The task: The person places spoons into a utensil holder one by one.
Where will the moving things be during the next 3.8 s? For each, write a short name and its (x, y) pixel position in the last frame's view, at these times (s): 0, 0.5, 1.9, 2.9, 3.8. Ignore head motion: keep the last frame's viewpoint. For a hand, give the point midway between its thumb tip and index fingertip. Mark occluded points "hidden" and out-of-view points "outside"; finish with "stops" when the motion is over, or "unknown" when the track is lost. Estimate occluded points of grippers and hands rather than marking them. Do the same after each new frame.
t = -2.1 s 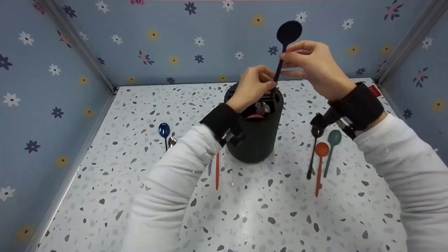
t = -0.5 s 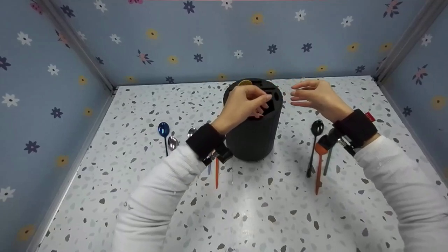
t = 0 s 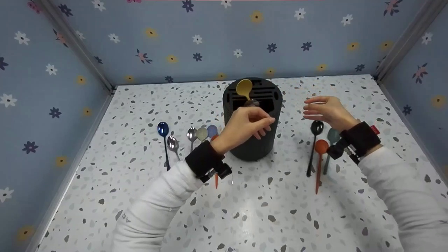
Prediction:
long glossy black spoon: (314, 147) (314, 147) (313, 145) (305, 144) (295, 147)
left hand: (268, 119) (265, 139) (264, 161) (264, 165) (268, 165)
right hand: (300, 103) (304, 119) (311, 136) (300, 136) (290, 139)

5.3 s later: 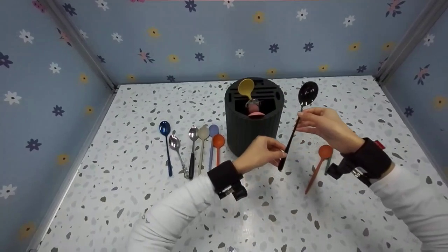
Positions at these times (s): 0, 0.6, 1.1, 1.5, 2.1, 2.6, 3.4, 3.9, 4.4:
long glossy black spoon: (296, 124) (300, 80) (301, 45) (296, 40) (288, 47) (283, 60) (276, 83) stops
left hand: (281, 150) (281, 114) (279, 85) (276, 79) (275, 77) (274, 78) (270, 83) (260, 74) (232, 80)
right hand: (293, 112) (296, 70) (297, 37) (293, 32) (285, 41) (281, 53) (277, 71) (286, 75) (292, 87)

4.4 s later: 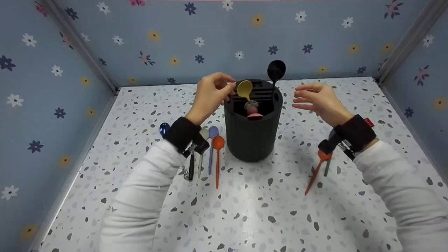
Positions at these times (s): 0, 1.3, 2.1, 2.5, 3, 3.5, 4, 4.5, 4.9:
orange plastic spoon: (218, 161) (218, 161) (218, 161) (219, 161) (221, 159) (225, 154) (228, 148) (227, 139) (229, 119)
left hand: (230, 81) (211, 133) (212, 147) (214, 148) (216, 148) (220, 143) (223, 137) (221, 125) (222, 104)
right hand: (291, 88) (270, 140) (254, 156) (250, 160) (246, 162) (237, 161) (232, 157) (228, 149) (228, 129)

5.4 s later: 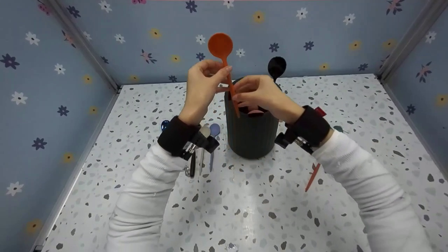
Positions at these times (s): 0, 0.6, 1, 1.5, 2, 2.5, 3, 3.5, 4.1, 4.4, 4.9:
orange plastic spoon: (227, 74) (232, 68) (231, 73) (235, 101) stops
steel spoon with black handle: (193, 163) (193, 163) (193, 163) (193, 163) (193, 163) (193, 163) (193, 163) (193, 163) (193, 148) (194, 149) (196, 150)
left hand: (224, 66) (228, 61) (228, 65) (216, 77) (207, 89) (202, 106) (198, 124) (195, 135) (192, 141) (192, 144) (191, 146)
right hand: (228, 91) (231, 81) (232, 81) (238, 79) (238, 82) (232, 109) (232, 139) (236, 147) (238, 155) stops

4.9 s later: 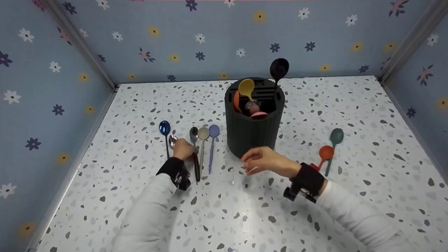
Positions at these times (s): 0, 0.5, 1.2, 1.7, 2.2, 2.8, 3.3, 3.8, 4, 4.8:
steel spoon with black handle: (195, 153) (202, 149) (215, 152) (220, 149) (222, 130) (227, 81) (235, 74) (238, 81) (237, 92) (237, 101)
left hand: (190, 147) (198, 144) (210, 145) (215, 141) (217, 122) (225, 78) (232, 70) (232, 75) (227, 79) (193, 103)
right hand: (238, 161) (237, 162) (223, 165) (224, 163) (226, 146) (231, 108) (236, 95) (238, 94) (239, 97) (236, 117)

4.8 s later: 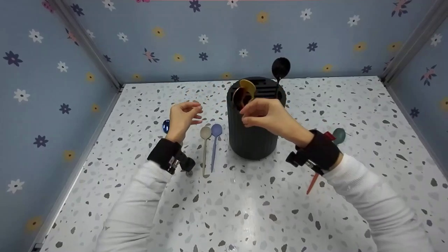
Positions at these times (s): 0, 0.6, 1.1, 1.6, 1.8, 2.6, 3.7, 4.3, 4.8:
metallic blue spoon: (166, 127) (166, 127) (166, 127) (174, 143) (173, 142) (172, 145) (187, 144) (202, 144) (212, 145)
left hand: (196, 102) (178, 125) (169, 133) (163, 137) (163, 139) (162, 139) (180, 145) (199, 144) (212, 145)
right hand: (238, 115) (237, 140) (241, 152) (246, 156) (246, 156) (248, 158) (247, 160) (242, 163) (235, 165)

